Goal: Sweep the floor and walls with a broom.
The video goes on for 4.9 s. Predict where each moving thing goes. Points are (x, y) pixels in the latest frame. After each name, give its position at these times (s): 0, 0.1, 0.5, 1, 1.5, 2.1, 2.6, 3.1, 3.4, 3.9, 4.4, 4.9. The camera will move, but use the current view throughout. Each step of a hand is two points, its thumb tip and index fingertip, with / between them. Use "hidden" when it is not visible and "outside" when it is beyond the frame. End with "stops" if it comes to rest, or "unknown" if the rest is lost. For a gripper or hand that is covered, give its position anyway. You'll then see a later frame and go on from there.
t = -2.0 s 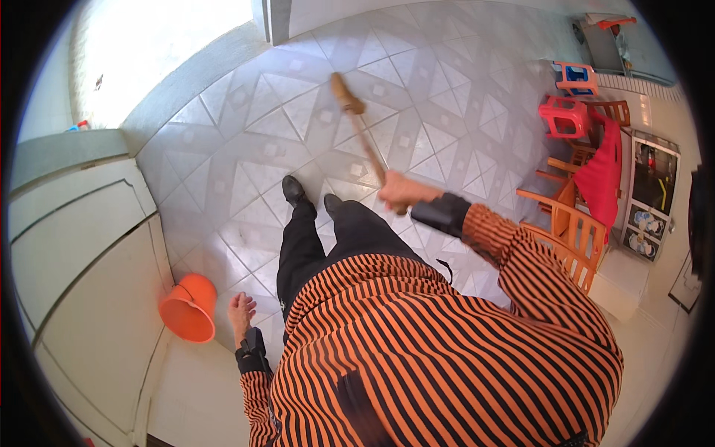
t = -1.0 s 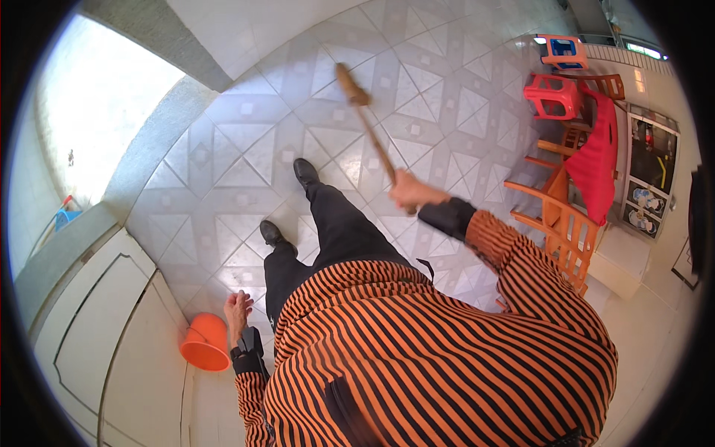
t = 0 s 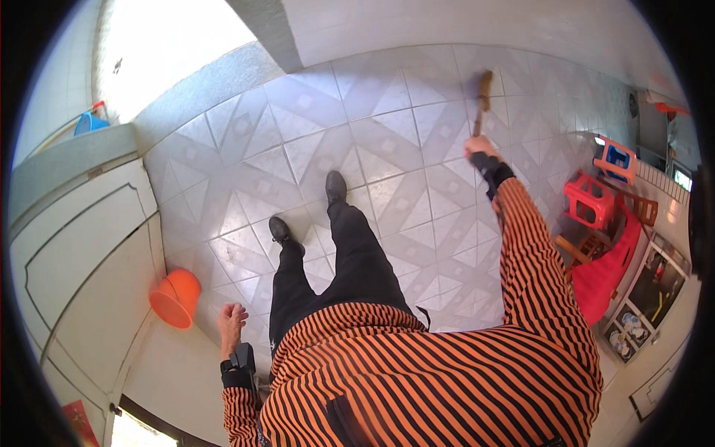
straw broom with wooden handle: (479, 115) (453, 111) (291, 201) (218, 278) (230, 344) (201, 253) (206, 250) (256, 293) (244, 244) (230, 217) (168, 103) (165, 227)
left hand: (242, 297)/(243, 298) (246, 301)/(247, 303) (248, 313)/(250, 312) (236, 333)/(240, 331) (238, 330)/(248, 323) (221, 226)/(232, 223) (229, 216)/(238, 213) (319, 332)/(325, 327) (375, 320)/(377, 317) (377, 309)/(380, 305) (367, 288)/(370, 284) (362, 300)/(366, 296)
right hand: (472, 151)/(474, 156) (448, 167)/(453, 167) (321, 273)/(330, 263) (285, 333)/(289, 322) (248, 352)/(250, 348) (216, 272)/(216, 250) (223, 257)/(221, 233) (267, 271)/(271, 265) (272, 233)/(273, 213) (244, 200)/(243, 177) (188, 91)/(189, 88) (172, 211)/(175, 202)

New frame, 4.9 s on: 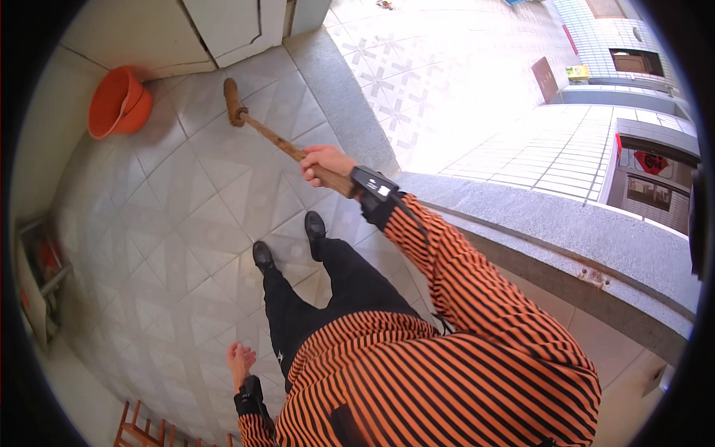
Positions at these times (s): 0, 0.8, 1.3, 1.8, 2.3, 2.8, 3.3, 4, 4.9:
straw broom with wooden handle: (277, 140) (307, 217) (362, 189) (216, 207) (163, 158) (137, 111) (116, 113) (138, 121) (93, 131)
orange plastic bucket: (120, 104) (120, 104) (120, 104) (120, 104) (120, 104) (120, 104) (120, 104) (108, 119) (56, 186)
left hand: (238, 345)/(238, 343) (240, 329)/(242, 327) (246, 335)/(247, 333) (231, 328)/(233, 327) (163, 321)/(166, 320) (119, 249)/(125, 250) (97, 152)/(103, 156) (102, 148)/(105, 150) (66, 178)/(72, 177)
right hand: (308, 163)/(306, 153) (365, 258)/(356, 240) (405, 227)/(401, 215) (265, 246)/(264, 224) (188, 178)/(196, 170) (146, 137)/(162, 124) (110, 122)/(125, 121) (109, 158)/(128, 148) (87, 141)/(92, 148)

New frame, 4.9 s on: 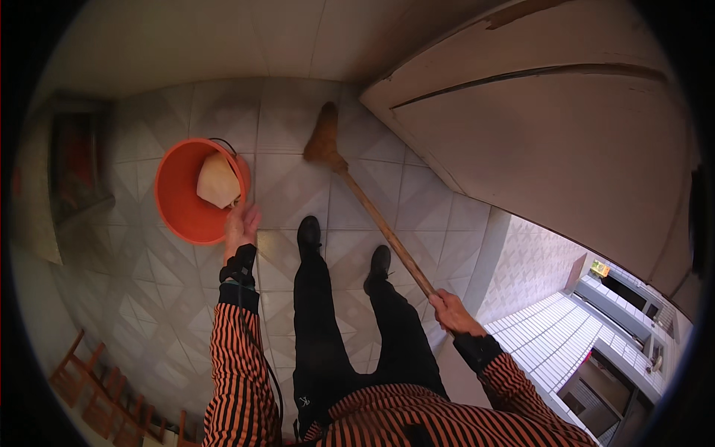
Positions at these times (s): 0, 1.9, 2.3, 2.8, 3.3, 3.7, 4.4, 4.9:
straw broom with wooden handle: (374, 215) (271, 168) (336, 44) (441, 5) (525, 26) (531, 55) (538, 77) (517, 78)
orange plastic bucket: (202, 191) (214, 83) stops
white panelled door with black trim: (547, 151) hidden hidden (565, 245) stops
left hand: (241, 201)/(244, 198) (618, 225)/(647, 149) (614, 187)/(644, 132) unknown
right hand: (438, 299)/(438, 310) (328, 392)/(346, 382) (280, 181)/(280, 188) (385, 9)/(384, 22) (500, 27)/(495, 30) (513, 59)/(512, 61) (526, 86)/(521, 94) (511, 84)/(502, 88)

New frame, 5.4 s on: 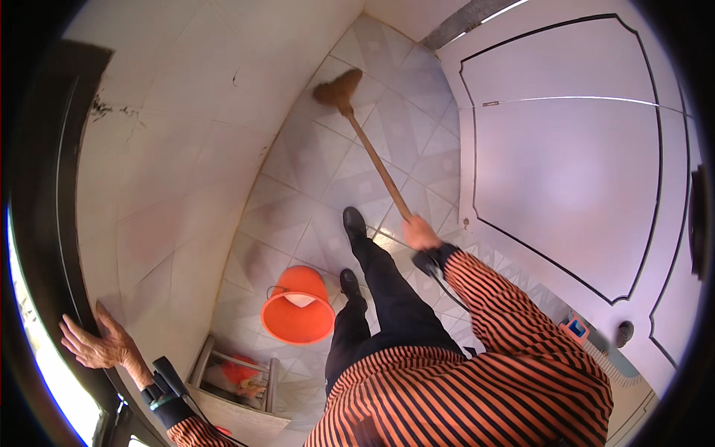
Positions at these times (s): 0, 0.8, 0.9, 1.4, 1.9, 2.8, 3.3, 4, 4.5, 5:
straw broom with wooden handle: (373, 154) (358, 242) (364, 260) (313, 298) (399, 221) (355, 290) (403, 225) (389, 235) (492, 202) (450, 154)
left hand: (92, 301)/(64, 312) (108, 339)/(84, 353) (110, 343)/(85, 357) (111, 340)/(88, 353) (115, 340)/(90, 352) (119, 349)/(91, 365) (104, 364)/(76, 383) (122, 341)/(83, 356) (120, 335)/(77, 350) (129, 324)/(80, 340)
right hand: (407, 221)/(410, 225) (418, 292)/(427, 287) (423, 312)/(432, 306) (362, 293)/(362, 281) (465, 260)/(474, 256) (427, 319)/(436, 313) (462, 256)/(471, 252) (445, 254)/(453, 250) (529, 250)/(535, 251) (492, 187)/(497, 189)

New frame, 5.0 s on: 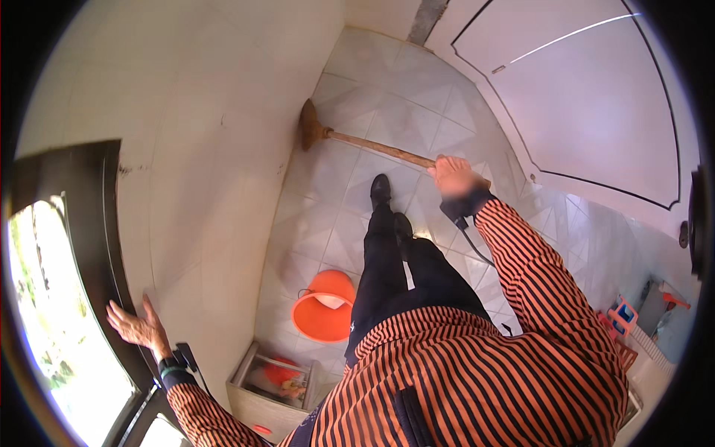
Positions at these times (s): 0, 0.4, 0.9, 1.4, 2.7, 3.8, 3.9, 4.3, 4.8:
straw broom with wooden handle: (382, 149) (430, 119) (398, 33) (489, 107) (529, 115) hidden hidden hidden hidden
left hand: (140, 295)/(110, 301) (120, 289)/(91, 296) (136, 271)/(105, 277) (240, 234)/(210, 221) (320, 295)/(289, 288) (368, 290)/(350, 282) (368, 305)/(353, 297) (358, 300)/(346, 290) (359, 260)/(345, 252)
right hand: (434, 170)/(445, 171) (488, 162)/(501, 168) (437, 65)/(445, 76) (539, 165)/(544, 172) (571, 151)/(575, 156) unknown

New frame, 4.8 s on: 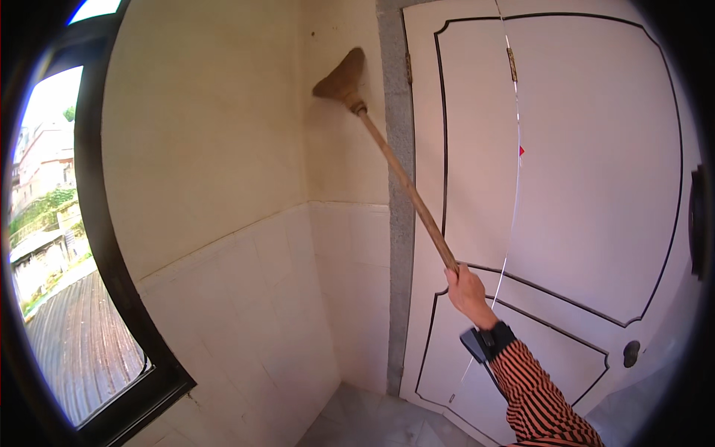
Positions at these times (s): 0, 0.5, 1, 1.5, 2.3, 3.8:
straw broom with wooden handle: (400, 174) (390, 362) (379, 407) (382, 227) (401, 288) (378, 376)
right hand: (448, 276)/(459, 281) (449, 418)/(459, 418) (464, 424)/(474, 424) (459, 333)/(465, 336) (438, 387)/(446, 388) (433, 428)/(437, 429)

